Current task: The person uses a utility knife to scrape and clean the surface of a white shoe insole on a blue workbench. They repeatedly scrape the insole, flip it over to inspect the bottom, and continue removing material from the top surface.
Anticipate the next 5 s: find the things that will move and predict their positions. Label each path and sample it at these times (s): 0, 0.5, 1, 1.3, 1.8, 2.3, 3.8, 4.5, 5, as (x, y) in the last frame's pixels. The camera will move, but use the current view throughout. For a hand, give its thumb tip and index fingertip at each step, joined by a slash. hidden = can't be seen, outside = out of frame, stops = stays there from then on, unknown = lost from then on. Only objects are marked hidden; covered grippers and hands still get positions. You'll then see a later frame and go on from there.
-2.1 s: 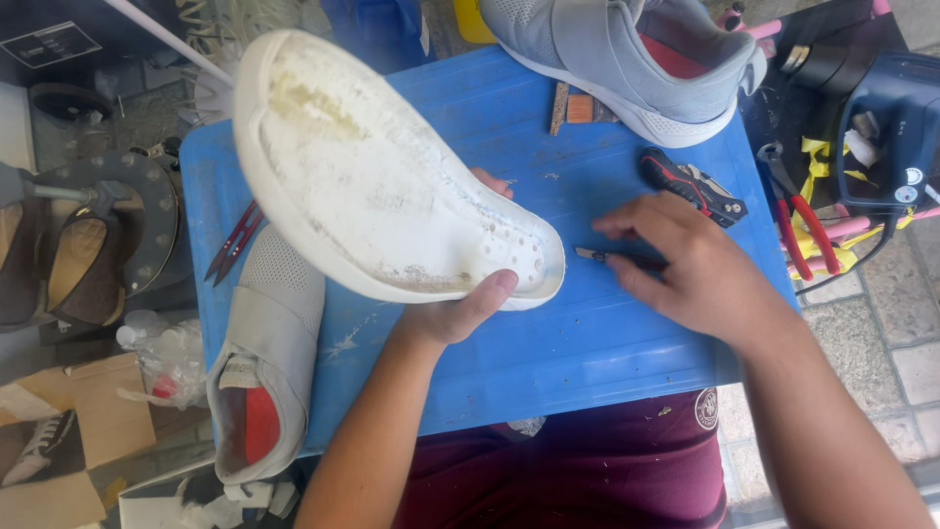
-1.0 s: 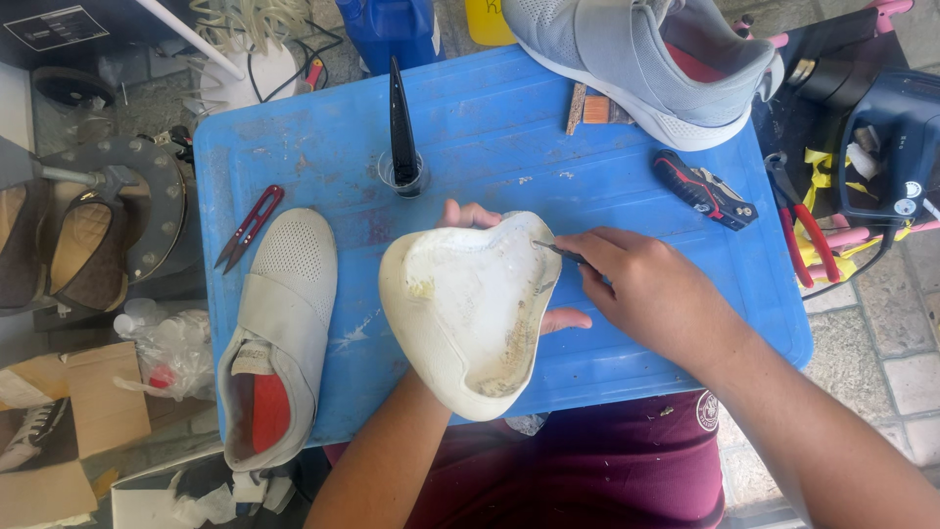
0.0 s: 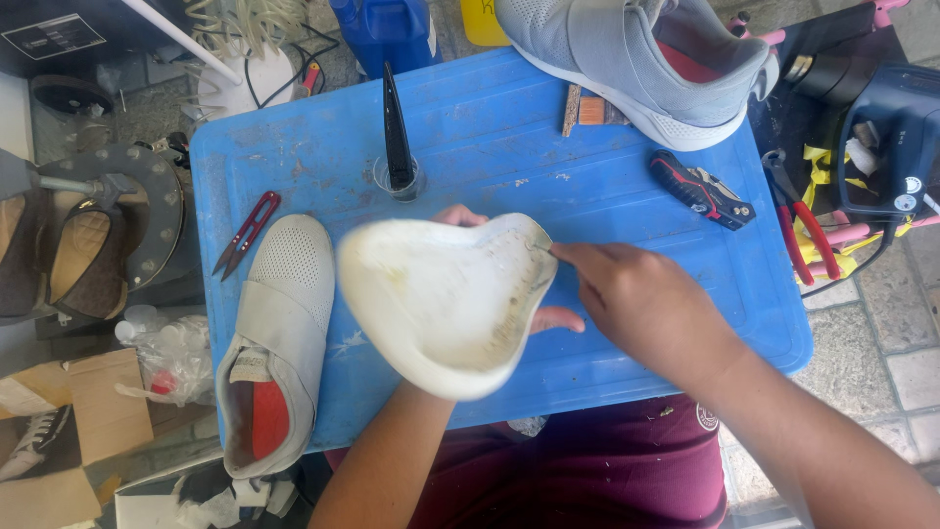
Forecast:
white shoe sole: (452, 300) (474, 126) (493, 133) (503, 136) (520, 142) (456, 154) (446, 282) (478, 303) (480, 274)
slim black utility knife: (615, 256) (633, 252) (657, 253) (658, 254) (662, 256) (670, 252) (633, 248) (626, 242) (616, 246)
left hand: (534, 347)/(491, 227) (577, 177)/(432, 133) (566, 140)/(480, 108) (549, 125)/(486, 130) (567, 138)/(514, 135) (506, 212)/(500, 112) (529, 300)/(483, 192) (567, 323)/(528, 220) (557, 301)/(481, 194)
right hand: (585, 286)/(562, 246) (578, 290)/(585, 228) (608, 278)/(622, 215) (625, 267)/(621, 208) (638, 274)/(636, 224) (602, 283)/(641, 230) (586, 246)/(581, 185) (585, 229)/(583, 184) (574, 236)/(571, 177)

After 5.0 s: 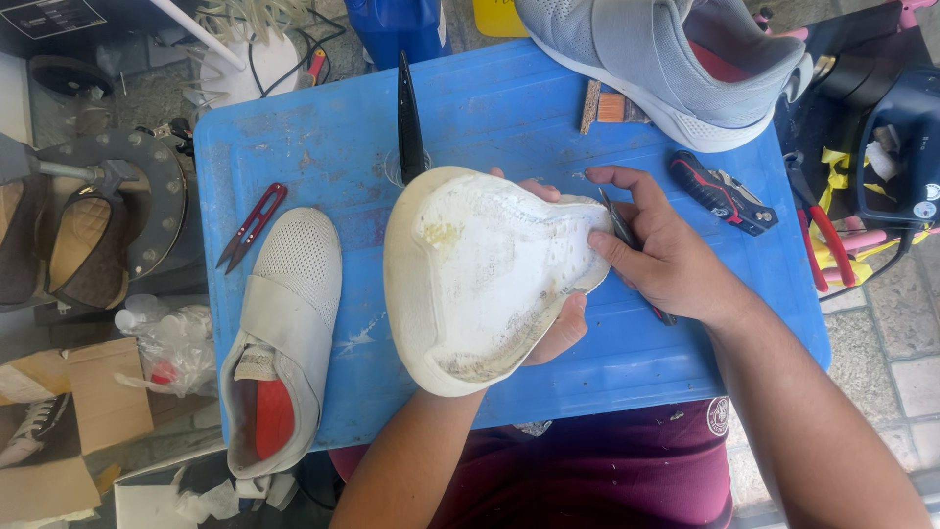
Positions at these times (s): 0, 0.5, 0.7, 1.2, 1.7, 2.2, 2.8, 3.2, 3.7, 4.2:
white shoe sole: (492, 273) (468, 256) (466, 277) (527, 302) (540, 309) (547, 310) (527, 294) (517, 290) (527, 298) (543, 301)
slim black utility knife: (632, 247) (632, 246) (631, 234) (624, 261) (618, 265) (609, 264) (618, 261) (625, 263) (616, 262) (604, 262)
left hand: (571, 303)/(498, 191) (570, 289)/(497, 180) (578, 291)/(543, 192) (609, 310)/(545, 212) (614, 343)/(553, 216) (606, 326)/(556, 222) (614, 341)/(548, 211) (611, 333)/(541, 203) (607, 342)/(545, 208) (605, 334)/(548, 217)
right hand: (588, 236)/(586, 175) (596, 237)/(594, 176) (618, 227)/(619, 191) (607, 266)/(605, 236) (596, 261)/(594, 234) (597, 262)/(589, 235) (601, 259)/(583, 237) (609, 268)/(591, 241) (601, 261)/(589, 234) (604, 263)/(580, 243)

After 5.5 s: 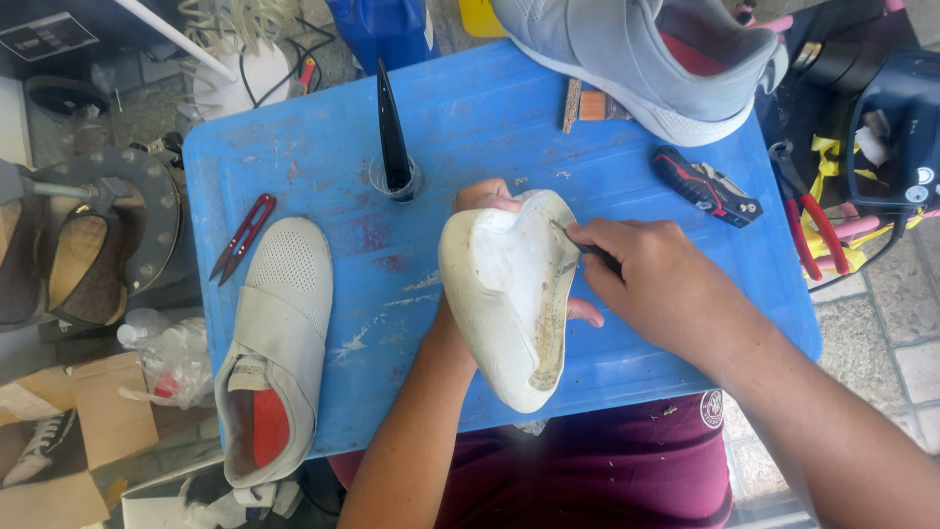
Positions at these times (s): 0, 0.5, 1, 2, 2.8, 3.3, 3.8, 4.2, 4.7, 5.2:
white shoe sole: (508, 294) (516, 293) (499, 277) (484, 141) (552, 101) (549, 100) (551, 100) (562, 103) stops
slim black utility knife: (605, 259) hidden hidden (644, 233) (627, 228) (627, 222) (638, 253) (610, 257) stops
left hand: (593, 310)/(520, 214) (590, 318)/(523, 219) (544, 249)/(511, 208) (527, 245)/(525, 198) (565, 278)/(560, 245) (563, 278)/(554, 248) (559, 276)/(562, 250) stops
right hand: (587, 259)/(571, 232) (585, 272)/(564, 247) (559, 303)/(568, 258) (589, 249)/(587, 210) (577, 212)/(583, 207) (578, 218)/(583, 206) (616, 263)/(618, 240) (610, 271)/(603, 261) (609, 279)/(593, 268) (613, 268)/(591, 252)

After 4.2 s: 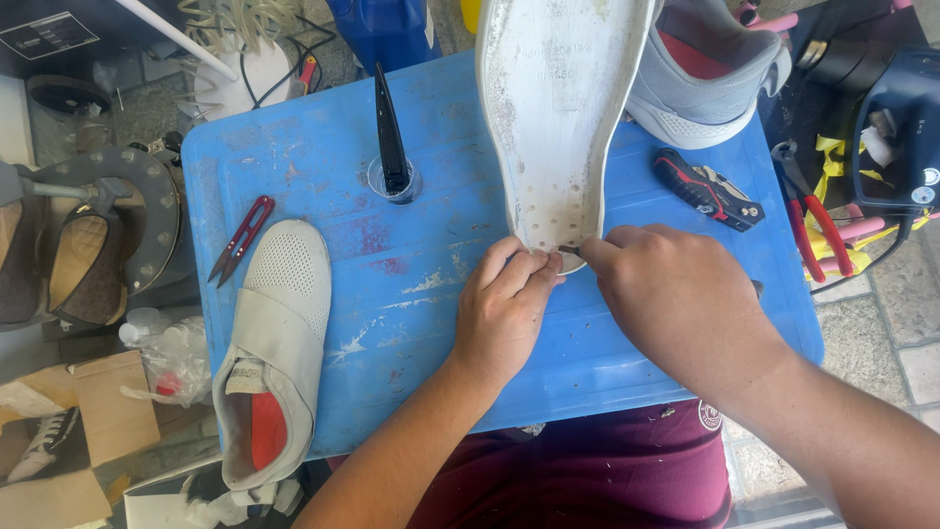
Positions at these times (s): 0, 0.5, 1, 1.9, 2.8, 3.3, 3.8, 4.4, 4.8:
right hand: (609, 273)/(602, 262) (608, 281)/(592, 269) (612, 270)/(591, 253) (605, 269)/(585, 254) (608, 271)/(589, 260) (607, 274)/(585, 260) (603, 271)/(583, 259) (602, 268)/(576, 250) (598, 274)/(577, 259)

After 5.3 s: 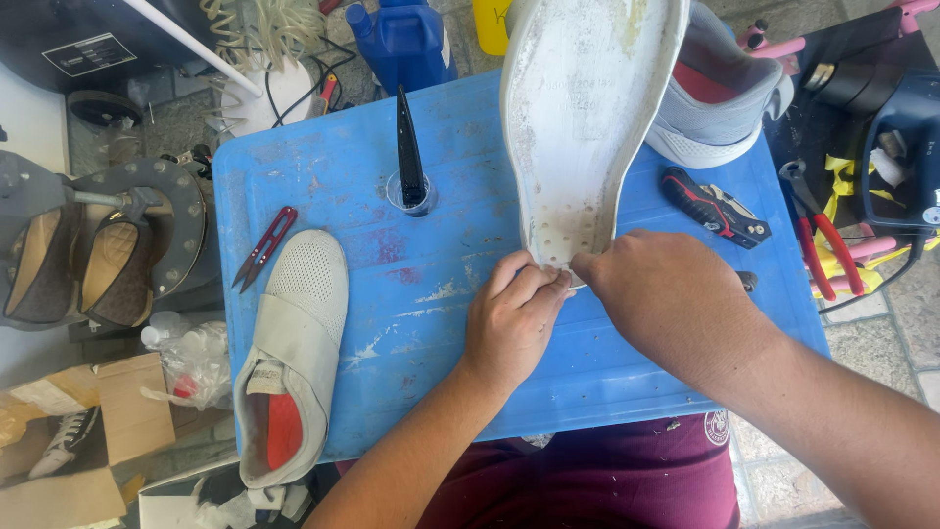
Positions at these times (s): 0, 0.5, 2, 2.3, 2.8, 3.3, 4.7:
white shoe sole: (582, 118) (578, 112) (582, 97) (588, 94) (432, 190) (419, 281) (423, 285)
slim black utility knife: (617, 270) (640, 226) (639, 234) (645, 235) (613, 240) (547, 225) (700, 281)
left hand: (568, 288)/(567, 278) (569, 286)/(567, 279) (557, 251)/(549, 231) (556, 228)/(533, 220) (597, 303)/(587, 308) (550, 289)/(542, 297) (551, 260)/(529, 271)
right hand: (612, 282)/(592, 270) (587, 255)/(611, 215) (587, 214)/(609, 212) (584, 221)/(612, 211) (570, 258)/(560, 216) (507, 265)/(503, 231) (637, 264)/(634, 247)

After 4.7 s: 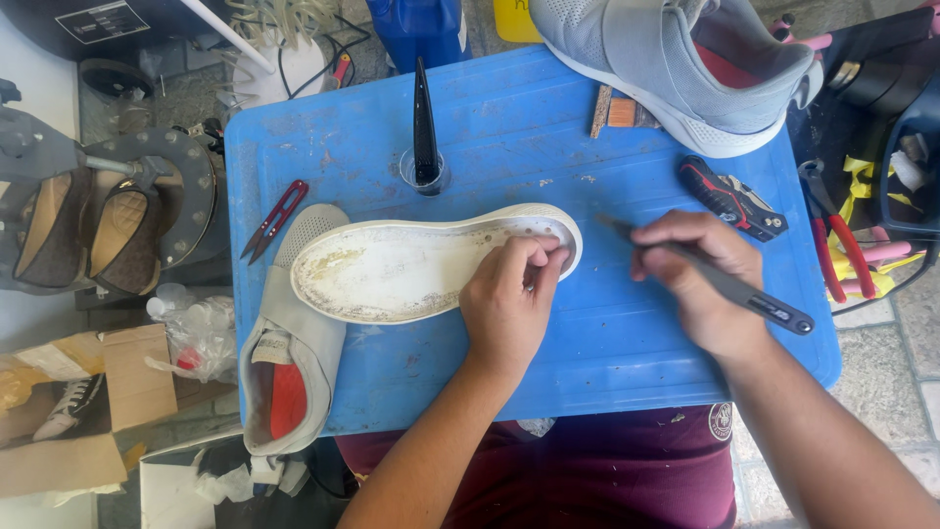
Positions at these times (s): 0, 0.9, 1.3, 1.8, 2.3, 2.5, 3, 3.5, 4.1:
white shoe sole: (433, 267) (435, 260) (435, 257) (437, 251) stops
slim black utility knife: (712, 275) (644, 272) (641, 276) (642, 277) (653, 283) (650, 280) (642, 291) (652, 279) (659, 262)
left hand: (562, 248)/(540, 258) (560, 252)/(530, 254) (558, 252)/(533, 259) (558, 253)/(535, 265) (556, 252)/(537, 267) (556, 254)/(538, 266) (548, 258)/(538, 260) (543, 254)/(539, 251) (550, 255)/(560, 240)
right hand: (649, 255)/(647, 238) (586, 274)/(586, 248) (580, 279)/(584, 248) (586, 269)/(589, 251) (596, 266)/(598, 253) (592, 266)/(595, 253) (585, 267)/(602, 263) (597, 264)/(613, 266) (599, 249)/(610, 258)

